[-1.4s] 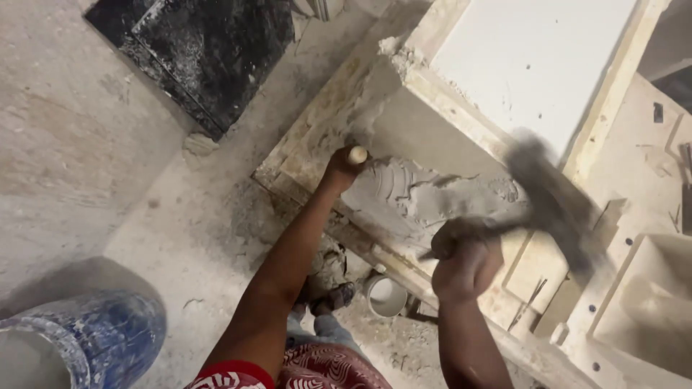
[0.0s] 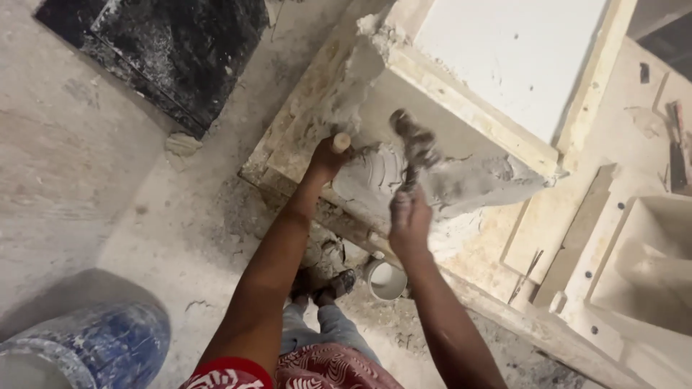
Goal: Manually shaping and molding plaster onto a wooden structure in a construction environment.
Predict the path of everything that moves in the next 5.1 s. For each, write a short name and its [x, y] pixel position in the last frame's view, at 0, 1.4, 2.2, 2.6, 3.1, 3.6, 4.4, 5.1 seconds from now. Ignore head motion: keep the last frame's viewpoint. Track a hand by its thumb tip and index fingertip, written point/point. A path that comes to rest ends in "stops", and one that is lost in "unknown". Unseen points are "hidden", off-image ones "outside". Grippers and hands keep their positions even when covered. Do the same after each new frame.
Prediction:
metal hammer: [412, 168] [390, 300] [392, 328] [462, 373] [449, 305] [430, 275] [419, 268] [420, 331]
wooden-handled chisel: [339, 144] [352, 196] [370, 198] [371, 194] [368, 193] [372, 173] [367, 186] [368, 186]
left hand: [355, 152]/[352, 143] [360, 220]/[363, 217] [381, 209]/[392, 210] [379, 201]/[389, 200] [371, 202]/[381, 198] [371, 192]/[385, 178] [375, 191]/[384, 188] [374, 198]/[380, 199]
right hand: [394, 189]/[392, 197] [384, 310]/[388, 311] [383, 330]/[372, 336] [424, 340]/[403, 336] [413, 289]/[396, 293] [409, 285]/[396, 292] [407, 277]/[389, 284] [392, 298]/[374, 298]

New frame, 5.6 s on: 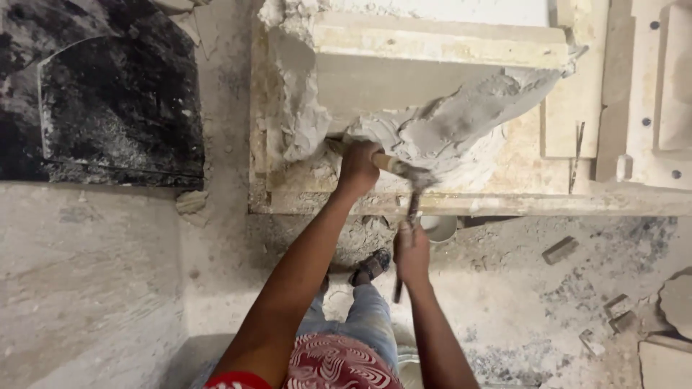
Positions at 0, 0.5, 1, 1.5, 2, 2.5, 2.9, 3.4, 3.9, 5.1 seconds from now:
metal hammer: [412, 212] [419, 212] [453, 275] [429, 266] [436, 279] [498, 157] stops
wooden-handled chisel: [362, 152] [363, 150] [341, 175] [324, 185] [341, 230] [319, 257] [371, 236] [372, 185] [361, 176] [355, 173]
plaster-coated side slab: [295, 84] [295, 84] [295, 84] [295, 84] [295, 84] [295, 84] [295, 84] [302, 64] [301, 77] [298, 79]
left hand: [373, 158]/[380, 154] [375, 156]/[383, 152] [354, 184]/[352, 187] [331, 203]/[331, 200] [342, 246]/[344, 229] [343, 264]/[344, 249] [379, 249]/[383, 235] [308, 85]/[272, 27] [343, 70]/outside [327, 65]/outside
right hand: [421, 228]/[414, 239] [420, 239]/[419, 248] [444, 279]/[440, 291] [423, 267]/[424, 279] [428, 274]/[424, 279] [477, 176]/[483, 174] [385, 243]/[374, 234] [395, 235]/[390, 201] [383, 221]/[379, 190] [364, 208]/[369, 181]

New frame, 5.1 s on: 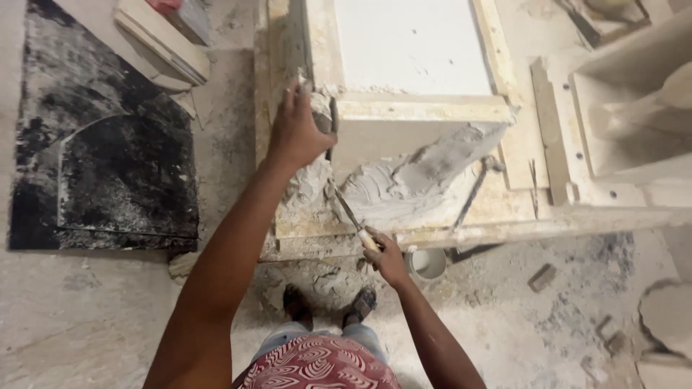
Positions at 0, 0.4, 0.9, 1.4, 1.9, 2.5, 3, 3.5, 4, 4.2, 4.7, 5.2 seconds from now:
wooden-handled chisel: [355, 220] [342, 205] [346, 215] [332, 222] [315, 230] [305, 225] [411, 308] [496, 108] [495, 87] [492, 71] stops
plaster-coated side slab: [309, 146] [319, 138] [329, 148] [325, 151] [322, 156] [319, 153] [315, 157] [318, 159] [317, 161] [313, 160] [302, 125] [299, 129]
left hand: [333, 134]/[307, 79] [350, 123]/[327, 73] [352, 130]/[335, 83] [348, 110]/[325, 87] [338, 140]/[326, 98] [337, 130]/[330, 89] [342, 133]/[329, 96] [348, 135]/[336, 99] [337, 132]/[325, 102] [334, 130]/[322, 97] [336, 113]/[323, 86] [338, 130]/[327, 91]
right hand: [366, 252]/[367, 227] [337, 241]/[347, 212] [342, 245]/[357, 219] [321, 250]/[340, 223] [296, 250]/[321, 228] [277, 239]/[304, 225] [402, 325]/[417, 291] [500, 152]/[516, 128] [507, 110]/[514, 93] [470, 146]/[472, 133] [309, 180]/[335, 163] [306, 154]/[326, 145]

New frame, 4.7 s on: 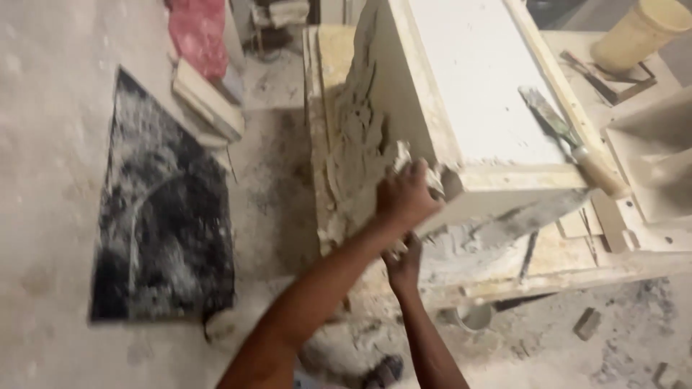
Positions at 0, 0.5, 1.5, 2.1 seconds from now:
plaster-coated side slab: [384, 200] [378, 202] [390, 311] [406, 345]
left hand: [436, 197]/[422, 172] [435, 211]/[423, 176] [447, 374]/[442, 312] [432, 381]/[443, 361]
right hand: [382, 249]/[406, 231] [382, 224]/[398, 215] [407, 336]/[419, 314] outside/[446, 384]

